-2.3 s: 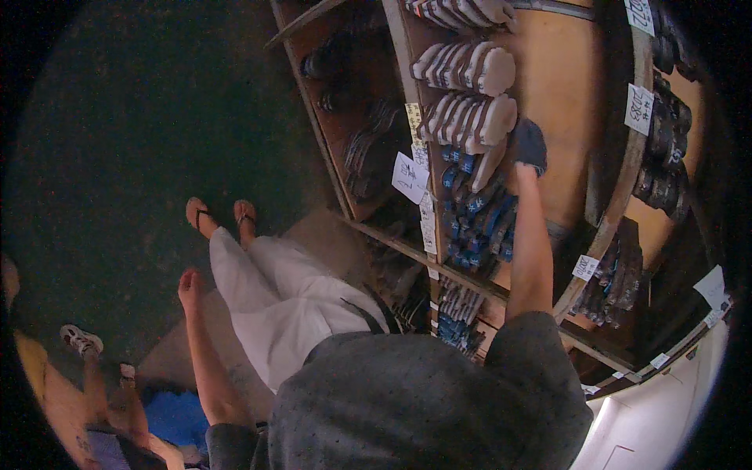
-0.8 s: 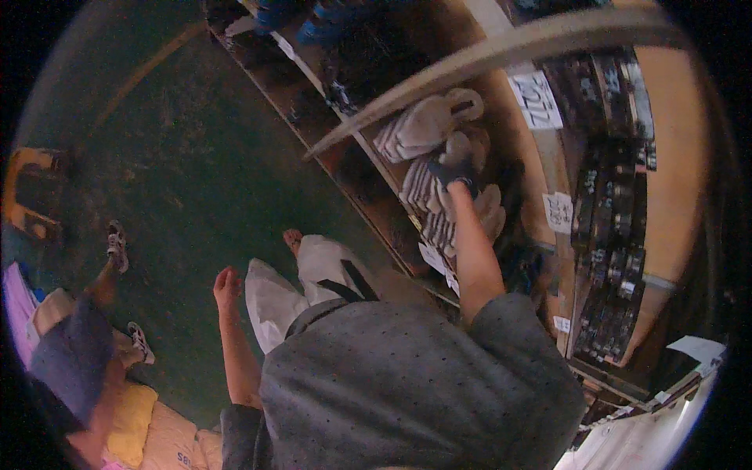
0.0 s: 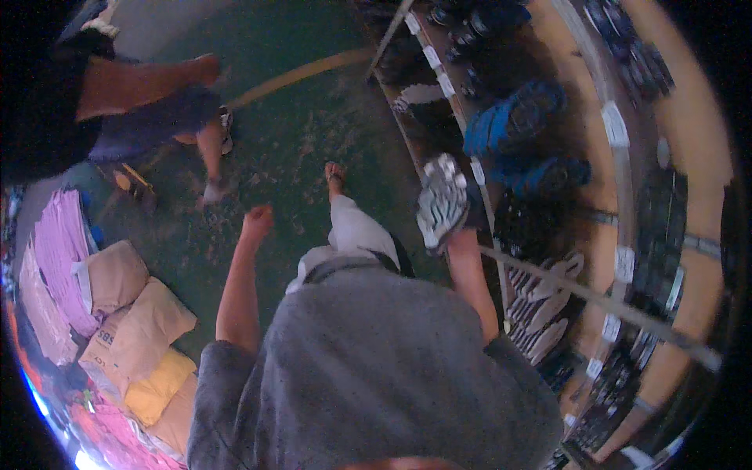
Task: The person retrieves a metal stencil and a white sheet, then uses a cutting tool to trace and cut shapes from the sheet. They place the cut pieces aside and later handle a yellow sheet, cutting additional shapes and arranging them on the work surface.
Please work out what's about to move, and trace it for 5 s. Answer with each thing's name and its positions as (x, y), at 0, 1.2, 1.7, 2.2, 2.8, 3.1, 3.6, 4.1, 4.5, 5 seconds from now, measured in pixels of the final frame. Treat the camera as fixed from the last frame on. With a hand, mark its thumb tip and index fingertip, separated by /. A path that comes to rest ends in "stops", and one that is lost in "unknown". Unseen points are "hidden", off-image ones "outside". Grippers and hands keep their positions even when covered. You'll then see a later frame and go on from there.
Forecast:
metal cutting die with white backing: (442, 202) outside outside outside hidden hidden hidden hidden hidden hidden
left hand: (268, 210)/(270, 209) (187, 66)/(189, 68) (198, 52)/(200, 54) outside outside outside outside unknown
right hand: (434, 187)/(426, 169) outside outside outside unknown

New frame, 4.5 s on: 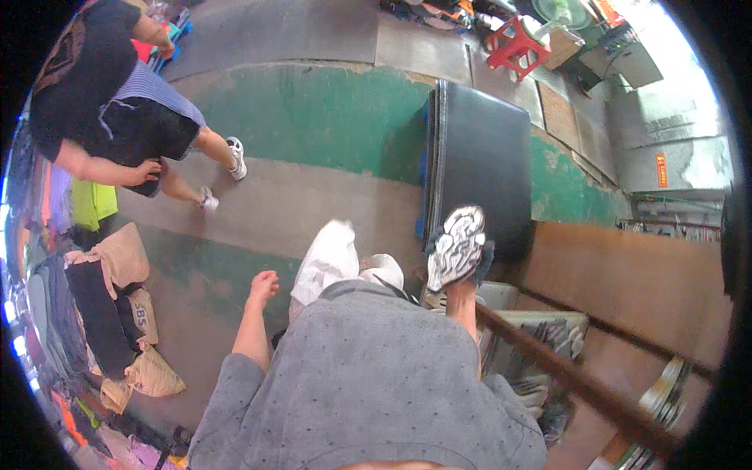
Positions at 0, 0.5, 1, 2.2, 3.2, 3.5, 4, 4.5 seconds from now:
metal cutting die with white backing: (457, 248) (477, 98) outside outside outside outside outside outside
left hand: (275, 274)/(275, 273) (276, 91)/(276, 95) (297, 37)/(297, 41) outside outside outside outside outside
right hand: (490, 246)/(469, 227) (502, 87)/(482, 80) outside outside outside outside outside outside

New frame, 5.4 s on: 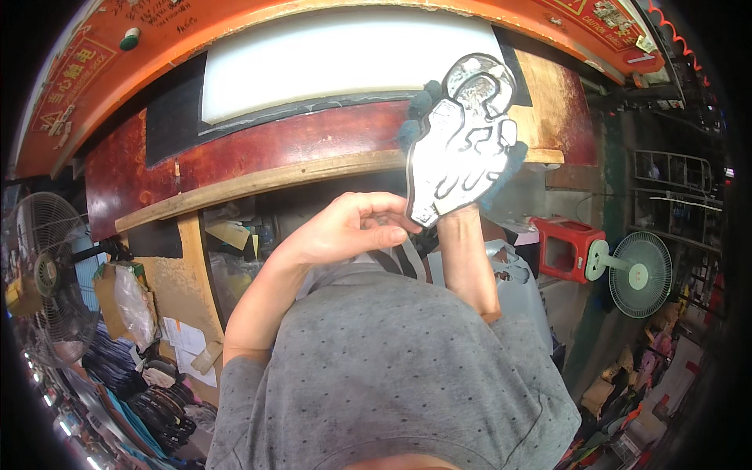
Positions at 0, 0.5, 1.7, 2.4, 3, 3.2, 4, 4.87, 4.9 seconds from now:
metal cutting die with white backing: (462, 139) (464, 129) (478, 127) (478, 133) (477, 131) (472, 131) (465, 130) hidden hidden
left hand: (404, 236)/(418, 215) (402, 220)/(416, 198) (415, 222)/(415, 199) (419, 229)/(416, 203) (423, 227)/(418, 202) (420, 228)/(415, 205) (420, 227)/(415, 211) stops
right hand: (493, 129)/(445, 96) (483, 118)/(448, 88) (497, 119)/(463, 87) (500, 127)/(466, 93) (499, 128)/(461, 94) (494, 129)/(454, 96) (484, 125)/(440, 92) unknown

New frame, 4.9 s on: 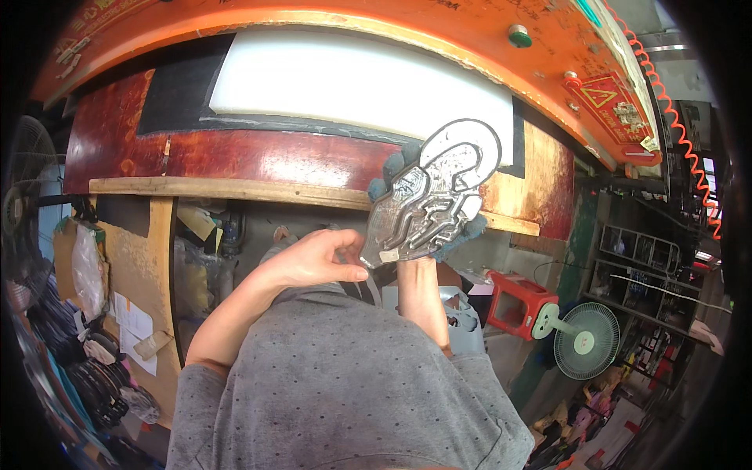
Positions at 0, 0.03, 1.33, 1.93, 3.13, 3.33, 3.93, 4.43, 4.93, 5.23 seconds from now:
left hand: (366, 278)/(364, 259) (367, 277)/(365, 258) (364, 271)/(363, 257) (302, 183)/(301, 168) (283, 178)/(282, 177) (282, 180)/(281, 177) (376, 129)/(392, 71) (360, 133)/(385, 75) (362, 128)/(385, 70) (356, 122)/(381, 78)

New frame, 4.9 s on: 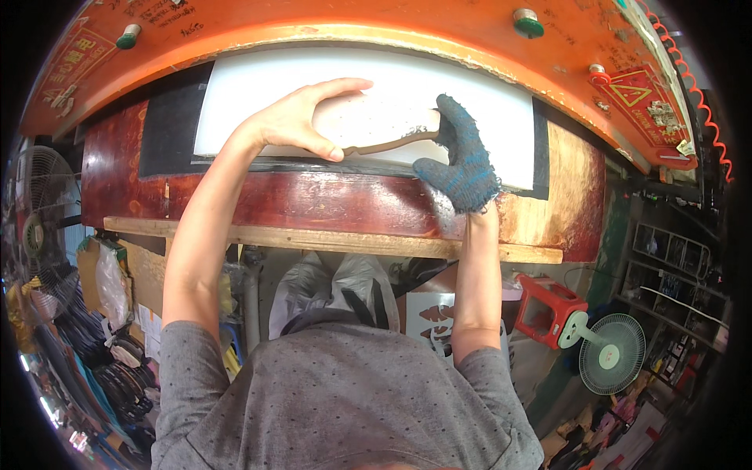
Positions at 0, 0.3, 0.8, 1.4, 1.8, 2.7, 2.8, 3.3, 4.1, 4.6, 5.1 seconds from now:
metal cutting die with white backing: (367, 121) (363, 114) (357, 124) (342, 123) (342, 123) (342, 123) (342, 123) (342, 123) (376, 124) (363, 123) (370, 119)
black marker pen: hidden hidden hidden hidden (84, 212) (131, 221) (147, 224) (352, 225) (508, 189) (472, 181) (455, 188)
left hand: (338, 163)/(367, 86) (333, 156)/(364, 95) (361, 159)/(374, 119) (166, 270)/(166, 267) (101, 223)/(101, 219) (90, 228)/(88, 220) (144, 240)/(137, 219) (310, 246)/(309, 222) (371, 163)/(370, 120) (347, 152)/(350, 113) (349, 142)/(354, 108)
right hand: (409, 166)/(438, 101) (411, 161)/(440, 101) (447, 141)/(450, 121) (256, 248)/(242, 230) (244, 213)/(251, 198) (215, 222)/(223, 206) (179, 254)/(186, 220) (324, 230)/(321, 224) (510, 202)/(506, 179) (465, 181)/(451, 162) (420, 162)/(435, 150)

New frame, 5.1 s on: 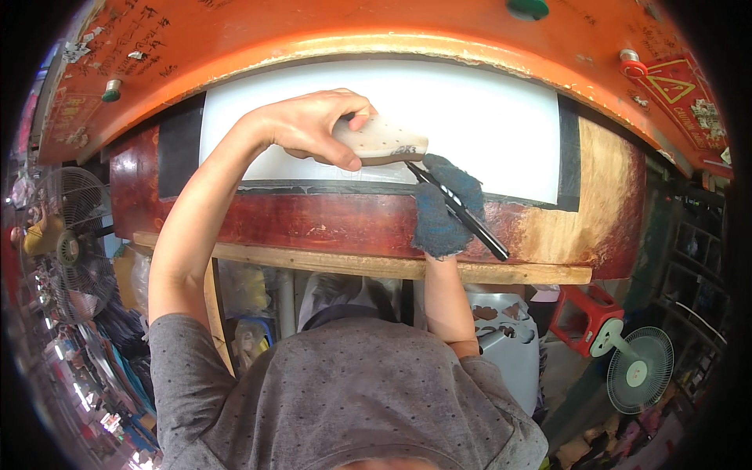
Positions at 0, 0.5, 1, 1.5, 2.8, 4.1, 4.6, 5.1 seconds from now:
metal cutting die with white backing: (358, 137) (357, 139) (356, 139) (357, 140) (355, 146) (325, 156) stops
black marker pen: (458, 211) (445, 205) (443, 206) (449, 205) (484, 197) (454, 233) (278, 265) (202, 270)
left hand: (340, 164)/(342, 126) (339, 166)/(342, 128) (340, 166)/(343, 127) (339, 167)/(342, 128) (340, 174)/(345, 134) (402, 238)/(397, 191) (261, 284)/(275, 278) (176, 260)/(175, 255)
right hand: (418, 182)/(435, 168) (402, 178)/(418, 164) (400, 177)/(415, 164) (403, 176)/(416, 163) (470, 181)/(465, 173) (372, 231)/(374, 202) (324, 248)/(305, 218) (203, 263)/(200, 254)

